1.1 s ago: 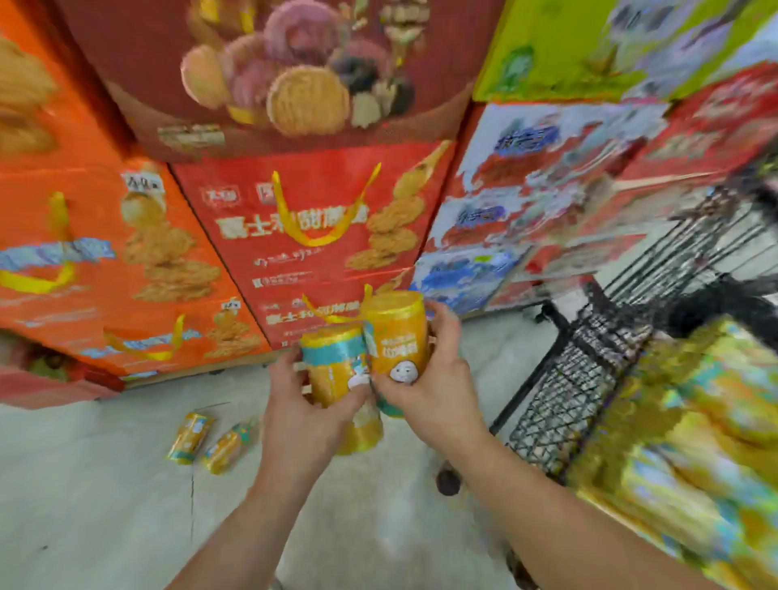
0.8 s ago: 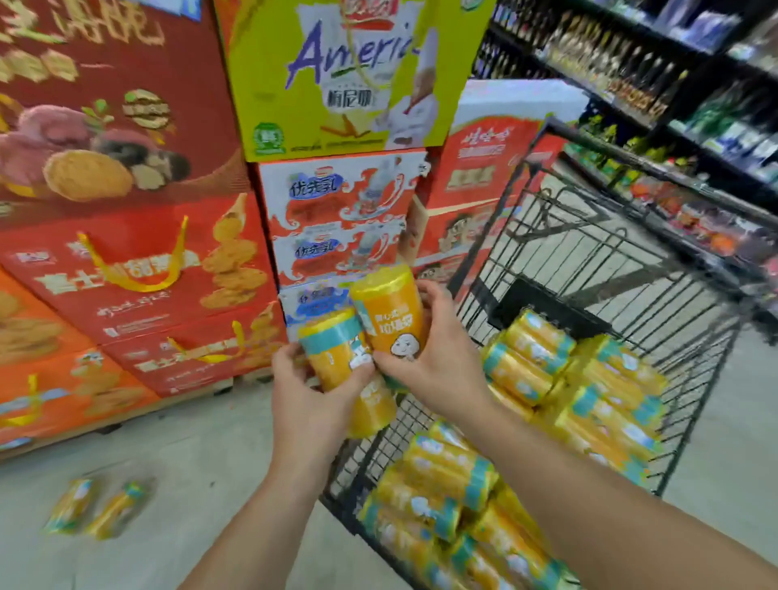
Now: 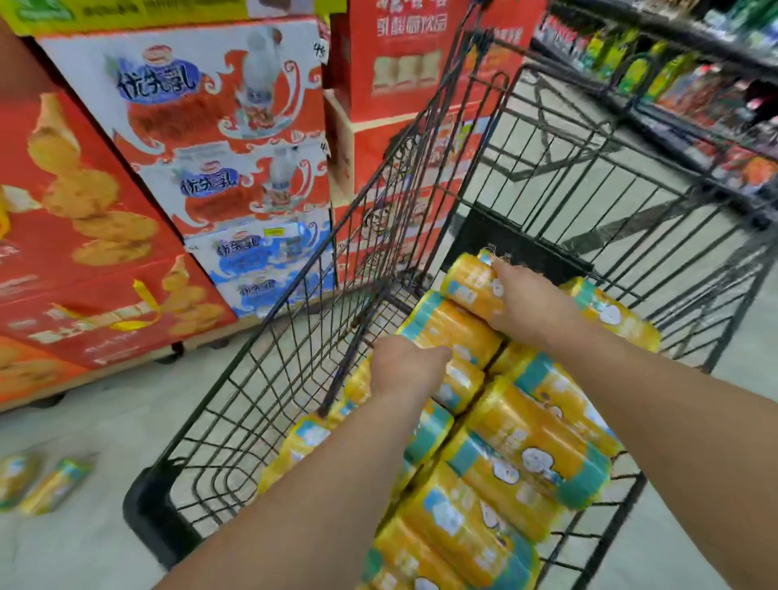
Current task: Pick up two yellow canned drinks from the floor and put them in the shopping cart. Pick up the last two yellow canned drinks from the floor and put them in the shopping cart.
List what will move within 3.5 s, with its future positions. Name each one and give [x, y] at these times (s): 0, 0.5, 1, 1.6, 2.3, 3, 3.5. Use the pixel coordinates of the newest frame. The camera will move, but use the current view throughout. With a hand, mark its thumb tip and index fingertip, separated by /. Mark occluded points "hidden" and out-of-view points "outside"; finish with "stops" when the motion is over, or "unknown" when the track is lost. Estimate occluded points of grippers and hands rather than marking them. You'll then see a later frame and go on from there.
yellow can with teal band: [13, 479] [13, 479] [13, 479] [13, 479] outside outside outside
yellow can with teal band: [56, 485] [56, 485] [56, 485] [56, 485] outside outside outside
left hand: [455, 345]/[426, 361] [169, 329]/[153, 314] outside outside outside outside outside
right hand: [483, 312]/[493, 274] [263, 243]/[277, 211] outside [25, 488]/[88, 476] outside outside outside/[624, 510]

